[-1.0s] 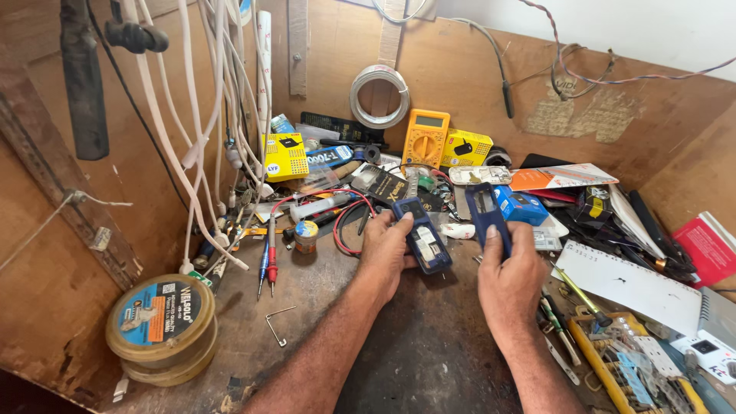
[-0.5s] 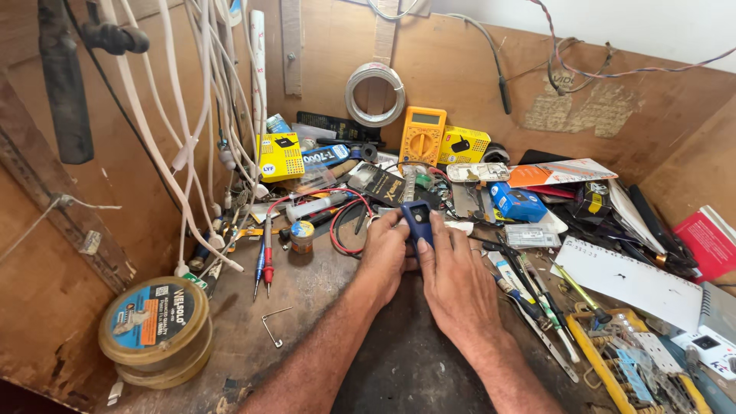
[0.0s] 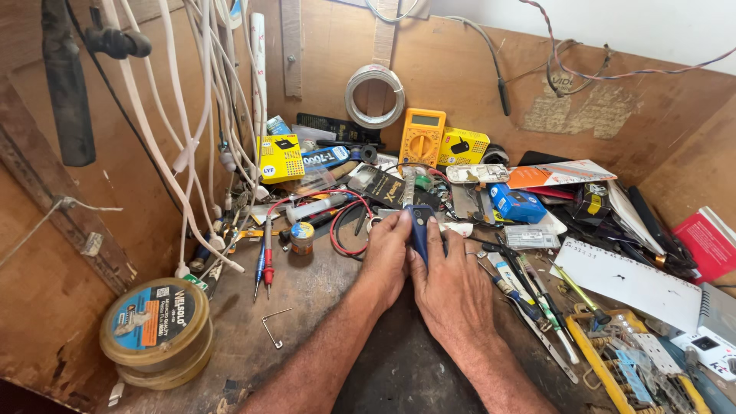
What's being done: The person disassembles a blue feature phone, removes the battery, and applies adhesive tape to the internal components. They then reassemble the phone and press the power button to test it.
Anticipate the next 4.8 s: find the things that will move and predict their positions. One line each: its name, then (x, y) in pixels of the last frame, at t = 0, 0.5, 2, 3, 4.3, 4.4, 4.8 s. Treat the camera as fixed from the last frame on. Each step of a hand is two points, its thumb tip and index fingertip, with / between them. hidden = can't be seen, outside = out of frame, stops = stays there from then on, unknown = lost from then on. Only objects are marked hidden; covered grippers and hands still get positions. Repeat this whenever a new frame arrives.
blue feature phone: (416, 233) (414, 228) (427, 229) (427, 219) (436, 224) stops
left hand: (411, 215)/(423, 213) (410, 208)/(408, 195) (407, 207)/(403, 189) (438, 225)/(426, 202) (432, 234)/(424, 210) (431, 233)/(421, 211) (427, 232)/(417, 211)
right hand: (410, 255)/(433, 219) (426, 244)/(430, 252) (444, 242)/(439, 238) (427, 251)/(443, 230) (447, 242)/(440, 237) stops

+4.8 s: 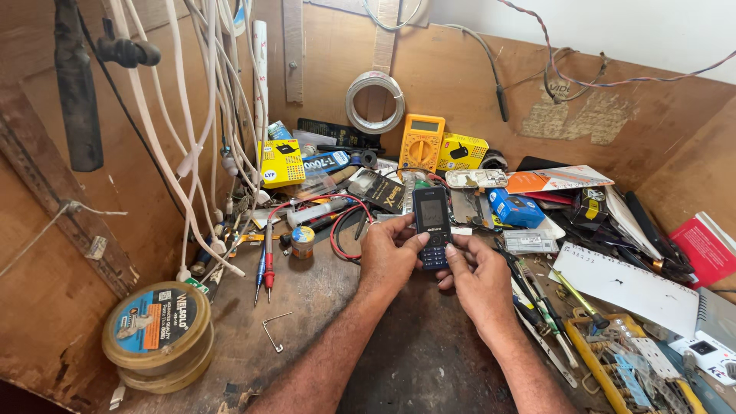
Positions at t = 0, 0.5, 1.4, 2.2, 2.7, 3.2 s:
left hand: (426, 236)/(416, 215) (425, 235)/(418, 217) (424, 236)/(418, 215) (417, 229)/(416, 209) (411, 226)/(416, 208) (437, 229)/(421, 192)
right hand: (448, 248)/(444, 239) (448, 247)/(442, 240) (447, 247)/(442, 241) (464, 245)/(460, 239) (469, 246)/(468, 242) (472, 242)/(471, 236)

